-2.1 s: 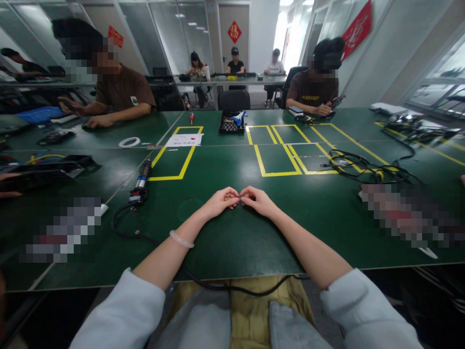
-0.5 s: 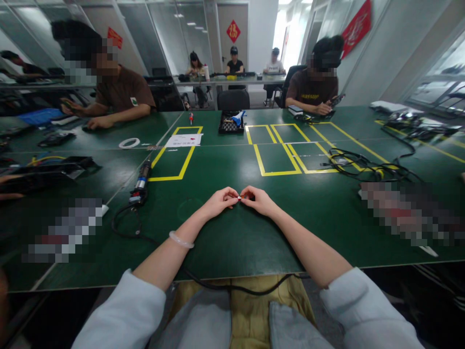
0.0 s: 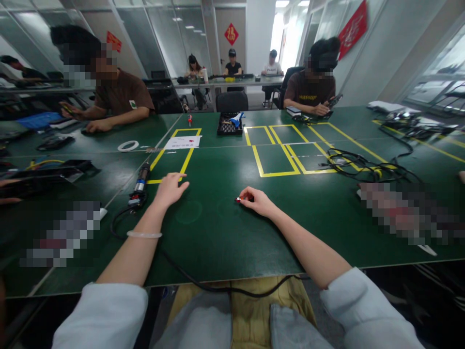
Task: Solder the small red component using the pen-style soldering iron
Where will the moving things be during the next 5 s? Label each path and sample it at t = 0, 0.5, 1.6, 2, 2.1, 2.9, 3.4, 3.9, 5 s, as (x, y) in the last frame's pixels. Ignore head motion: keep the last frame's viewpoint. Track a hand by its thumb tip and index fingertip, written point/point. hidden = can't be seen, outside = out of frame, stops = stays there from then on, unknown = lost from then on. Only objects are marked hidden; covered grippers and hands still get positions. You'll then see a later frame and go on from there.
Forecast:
black and blue corded pen-style soldering iron: (141, 182) (142, 182) (233, 189) (234, 189) (234, 188) (194, 183) (148, 179) stops
left hand: (189, 183)/(186, 177) (145, 185)/(138, 178) (237, 190)/(237, 180) (241, 189)/(238, 182) (242, 192)/(238, 183) (200, 199)/(196, 181) (154, 192)/(149, 178) (154, 188)/(147, 187) (239, 200)/(239, 200)

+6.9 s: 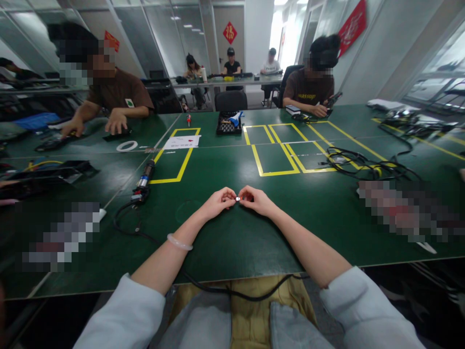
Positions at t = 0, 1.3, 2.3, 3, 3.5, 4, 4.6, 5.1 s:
black and blue corded pen-style soldering iron: (144, 181) (166, 183) (228, 189) (229, 186) (198, 183) (144, 180) (146, 176) (143, 181)
left hand: (237, 203)/(236, 198) (174, 183)/(165, 177) (233, 191)/(229, 180) (242, 207)/(237, 191) (203, 203)/(201, 188) (147, 192)/(144, 181) (157, 185)/(151, 185) (242, 197)/(246, 187)
right hand: (241, 203)/(239, 198) (243, 201)/(242, 198) (241, 206)/(239, 201) (243, 193)/(240, 198) (243, 196)/(241, 200) (240, 199)/(238, 202) (239, 200)/(238, 202) (240, 203)/(238, 195)

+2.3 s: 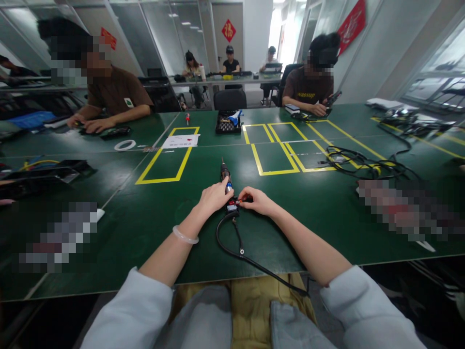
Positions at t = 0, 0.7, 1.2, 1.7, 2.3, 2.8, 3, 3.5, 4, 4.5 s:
black and blue corded pen-style soldering iron: (229, 188) (230, 185) (198, 183) (143, 179) (144, 175) (142, 180) stops
left hand: (233, 190)/(229, 179) (243, 206)/(237, 190) (203, 203)/(200, 188) (146, 191)/(142, 180) (156, 184)/(150, 184) (243, 196)/(247, 186) (241, 200)/(243, 187) (240, 201)/(240, 199) stops
right hand: (241, 205)/(240, 201) (244, 192)/(240, 197) (244, 196)/(241, 199) (241, 198)/(239, 201) (240, 199)/(238, 202) (241, 203)/(239, 194) (239, 204)/(239, 200) (239, 202)/(240, 197) stops

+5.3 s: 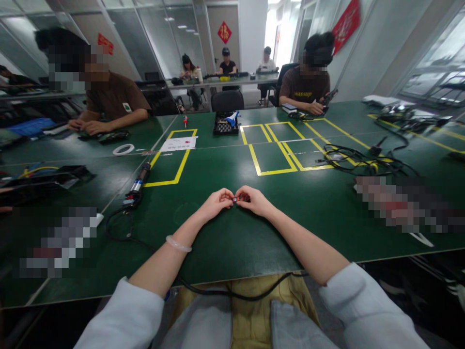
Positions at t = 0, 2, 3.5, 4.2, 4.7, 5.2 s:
black and blue corded pen-style soldering iron: (137, 184) (187, 185) (228, 183) (171, 183) (138, 183) (140, 183)
left hand: (234, 203)/(234, 198) (197, 187)/(195, 177) (238, 200)/(236, 197) unknown
right hand: (238, 203)/(236, 198) (241, 202)/(240, 198) (245, 189)/(243, 194) (242, 192)/(241, 197) stops

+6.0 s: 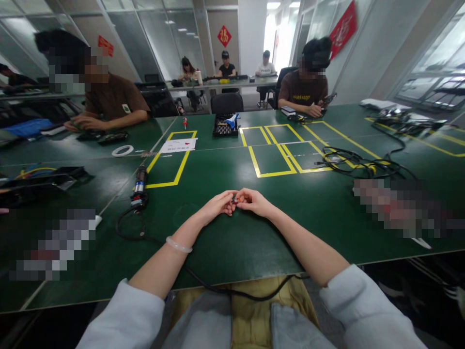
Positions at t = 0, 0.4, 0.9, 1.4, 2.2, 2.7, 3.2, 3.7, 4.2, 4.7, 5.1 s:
black and blue corded pen-style soldering iron: (139, 186) (139, 186) (139, 186) (139, 186) (139, 186) (146, 187) (178, 187) (222, 187) (232, 190) stops
left hand: (235, 195)/(239, 194) (239, 200)/(236, 200) (239, 203)/(236, 200) (239, 203)/(235, 199) (207, 184)/(207, 182) (148, 185)/(142, 181) unknown
right hand: (237, 207)/(237, 201) (238, 204)/(238, 198) (240, 200)/(240, 199) (240, 204)/(240, 198) (242, 202)/(242, 198) (243, 202)/(243, 198) (243, 202)/(243, 199) (245, 202)/(244, 199) (243, 206)/(243, 202) (241, 202)/(242, 201) (245, 194)/(242, 200)

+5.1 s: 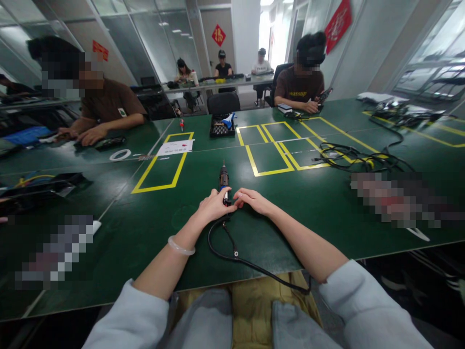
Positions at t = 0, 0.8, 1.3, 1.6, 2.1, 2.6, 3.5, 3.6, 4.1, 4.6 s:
black and blue corded pen-style soldering iron: (225, 189) (139, 188) (130, 188) (129, 188) (123, 194) stops
left hand: (237, 207)/(230, 189) (147, 200)/(140, 186) (139, 204)/(126, 200) (136, 199)/(126, 201) (234, 199)/(236, 190) (232, 203)/(232, 187) (228, 205)/(229, 201) stops
right hand: (237, 194)/(235, 200) (236, 198)/(236, 203) (236, 199)/(235, 204) (235, 199)/(235, 204) (235, 199)/(234, 196) (234, 206)/(234, 202) (231, 202)/(231, 199) (231, 202)/(231, 199) (232, 204)/(233, 201) (234, 205)/(232, 201)

